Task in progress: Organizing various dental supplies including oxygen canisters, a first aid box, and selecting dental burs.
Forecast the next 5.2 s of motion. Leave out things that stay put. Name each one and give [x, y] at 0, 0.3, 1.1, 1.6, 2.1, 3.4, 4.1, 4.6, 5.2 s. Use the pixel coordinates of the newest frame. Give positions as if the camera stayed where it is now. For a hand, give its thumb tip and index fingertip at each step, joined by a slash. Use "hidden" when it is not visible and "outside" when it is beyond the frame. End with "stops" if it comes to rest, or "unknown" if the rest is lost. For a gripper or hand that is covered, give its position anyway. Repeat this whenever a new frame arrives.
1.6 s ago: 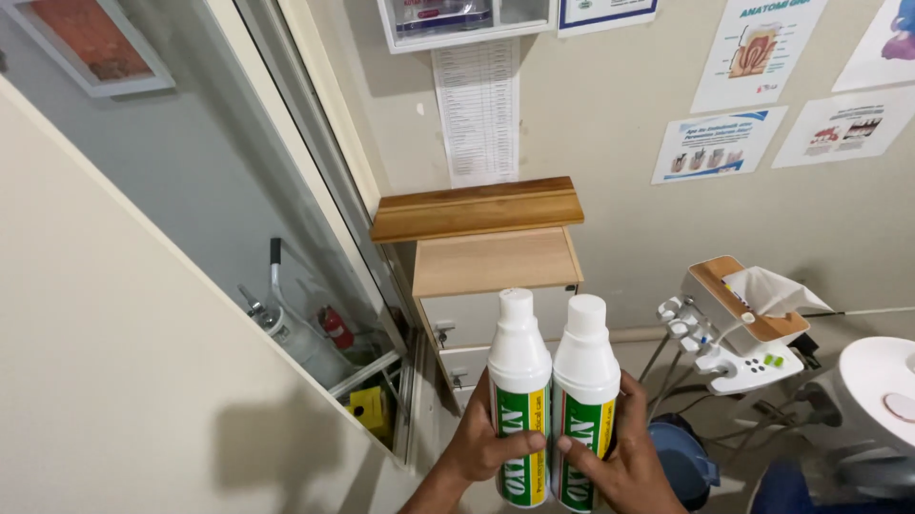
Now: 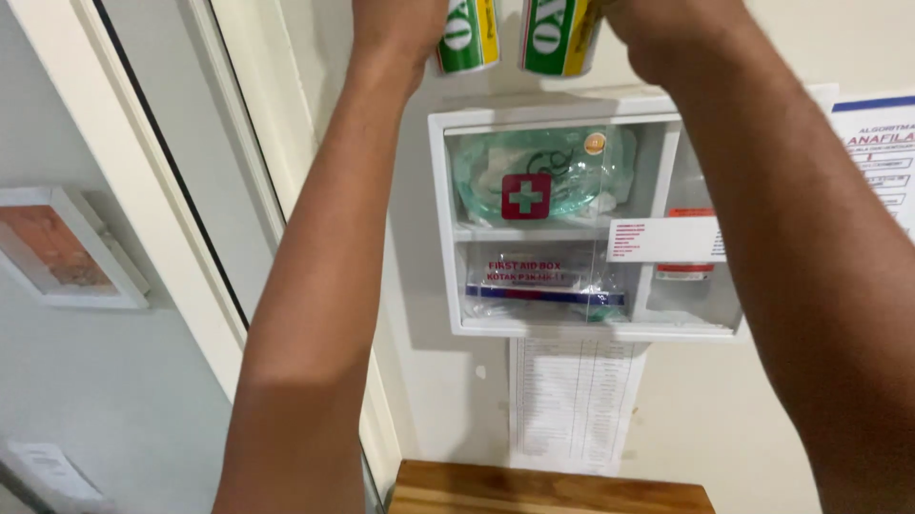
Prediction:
green Oxycan oxygen canister with white cap: [466, 26] [459, 7] outside outside outside outside hidden hidden hidden
green Oxycan oxygen canister with white cap: hidden [558, 6] outside outside outside outside hidden hidden hidden

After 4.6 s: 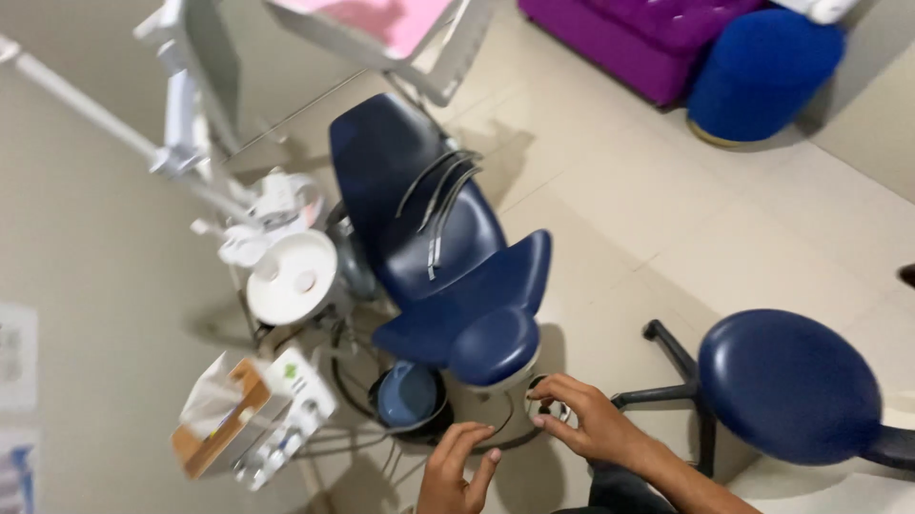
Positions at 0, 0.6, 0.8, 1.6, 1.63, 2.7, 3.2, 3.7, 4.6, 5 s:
white P3K first aid box with red cross: hidden outside outside outside outside outside outside outside [680, 150] [672, 283]
white air freshener dispenser with beige top: [828, 9] [828, 9] [828, 9] [828, 9] [828, 9] outside outside outside [564, 93] [524, 188]
left hand: [495, 450]/[488, 432] [696, 201]/[693, 193] [709, 130]/[708, 125] outside outside outside/[760, 1] outside outside [690, 173]/[649, 200] [689, 312]/[648, 331]
right hand: [534, 421]/[531, 399] [759, 218]/[759, 214] [766, 181]/[766, 181] outside outside outside outside outside [609, 91]/[571, 94] [567, 187]/[524, 193]

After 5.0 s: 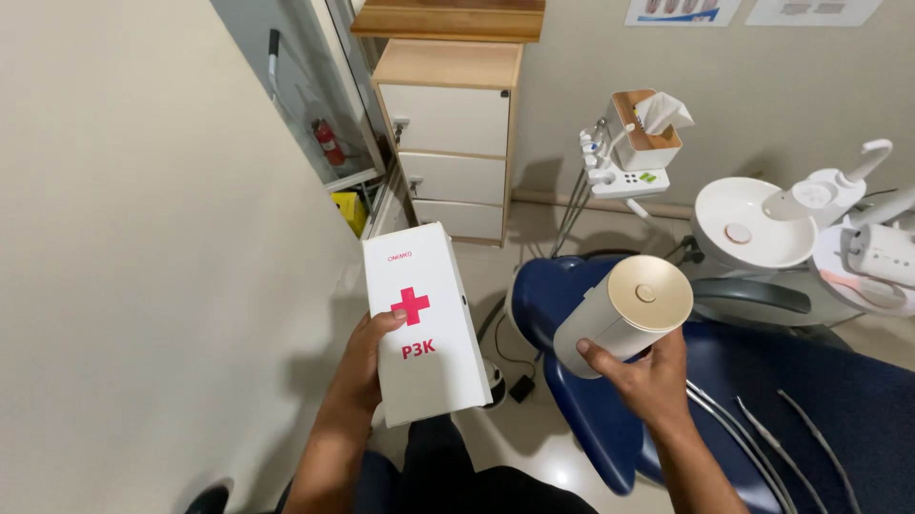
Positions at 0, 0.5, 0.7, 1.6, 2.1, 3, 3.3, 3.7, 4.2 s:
white P3K first aid box with red cross: [423, 323] [366, 96] [349, 49] outside outside outside outside outside outside
white air freshener dispenser with beige top: [622, 317] [480, 117] [453, 69] [474, 6] outside hidden hidden hidden hidden
left hand: [397, 314]/[418, 299] [365, 110]/[388, 112] [353, 64]/[373, 61] [410, 8]/[417, 12] outside/[419, 1] outside outside outside outside
right hand: [584, 346]/[613, 300] [460, 147]/[491, 122] [434, 99]/[464, 70] [459, 23]/[483, 1] outside outside outside outside outside

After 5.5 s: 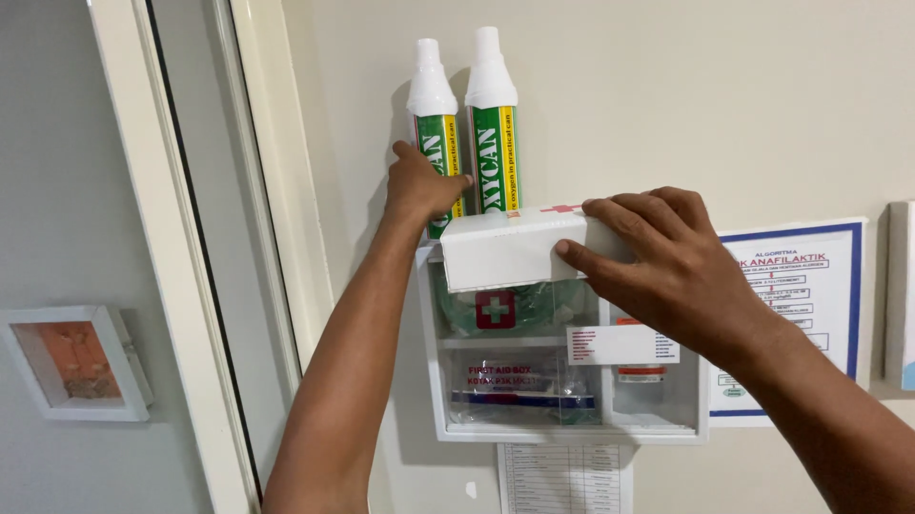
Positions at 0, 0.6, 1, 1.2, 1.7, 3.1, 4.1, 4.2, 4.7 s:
green Oxycan oxygen canister with white cap: [436, 138] [421, 115] [426, 132] [425, 137] [426, 142] [547, 95] [581, 103] [581, 106] [582, 117]
green Oxycan oxygen canister with white cap: [493, 130] [493, 130] [493, 130] [493, 130] [493, 130] [635, 96] [661, 101] [661, 101] [661, 116]
white P3K first aid box with red cross: [550, 247] [622, 222] [615, 216] [608, 215] [626, 208] stops
left hand: [471, 176]/[412, 151] [454, 144]/[402, 129] [458, 163]/[408, 148] [458, 172]/[409, 155] [461, 176]/[411, 160] [580, 92]/[533, 84] [612, 119]/[576, 116] [613, 118]/[576, 114] [606, 153]/[536, 152]
right hand: [599, 285]/[560, 250] [663, 265]/[640, 231] [643, 252]/[624, 216] [630, 246]/[611, 214] [546, 180]/[556, 160] [614, 79]/[632, 68] [640, 110]/[685, 71] [637, 117]/[687, 75] [684, 158]/[733, 140]

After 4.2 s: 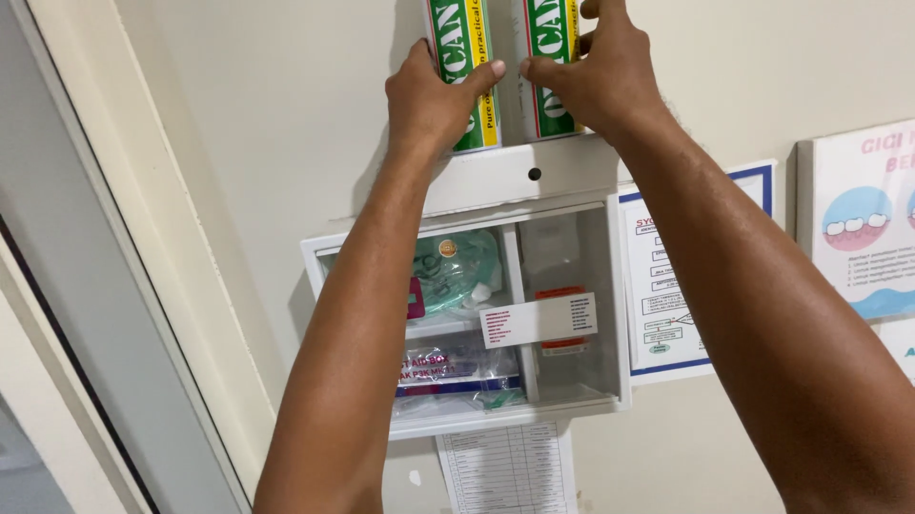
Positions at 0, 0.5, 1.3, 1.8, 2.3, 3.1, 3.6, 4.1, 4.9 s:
green Oxycan oxygen canister with white cap: [463, 54] [467, 69] [364, 75] [364, 75] [316, 83] [303, 104] hidden hidden hidden
green Oxycan oxygen canister with white cap: [550, 43] [554, 61] [554, 61] [554, 61] [411, 71] [381, 91] hidden hidden hidden
white P3K first aid box with red cross: [520, 174] [520, 174] [438, 192] [386, 203] [397, 196] [397, 196] hidden hidden hidden
left hand: [502, 67]/[463, 66] [496, 110]/[427, 114] [385, 160]/[338, 153] [324, 173]/[286, 166] [363, 141]/[309, 126] [348, 154]/[310, 146] [391, 325]/[327, 274] outside outside
right hand: [530, 64]/[581, 8] [581, 110]/[636, 84] [466, 171]/[515, 149] [406, 187]/[457, 164] [389, 141]/[445, 91] [365, 154]/[412, 103] unknown

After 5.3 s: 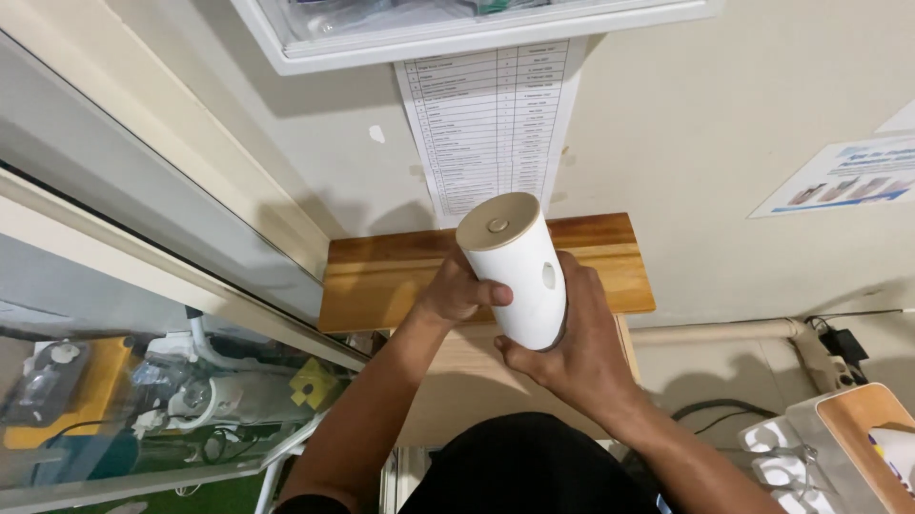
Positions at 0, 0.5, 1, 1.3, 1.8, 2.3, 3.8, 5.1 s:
white air freshener dispenser with beige top: [516, 271] [517, 265] [484, 271] [490, 277] [517, 290] [518, 293] [557, 318] hidden
left hand: [513, 295]/[530, 226] [502, 276]/[533, 201] [428, 217]/[515, 177] [431, 214]/[520, 181] [465, 217]/[546, 191] [472, 219]/[557, 203] [567, 256]/[571, 220] unknown
right hand: [503, 344]/[545, 256] [507, 330]/[561, 271] [564, 380]/[539, 328] [573, 357]/[542, 313] [545, 219]/[552, 186] [543, 220]/[546, 185] [563, 323]/[566, 279] unknown

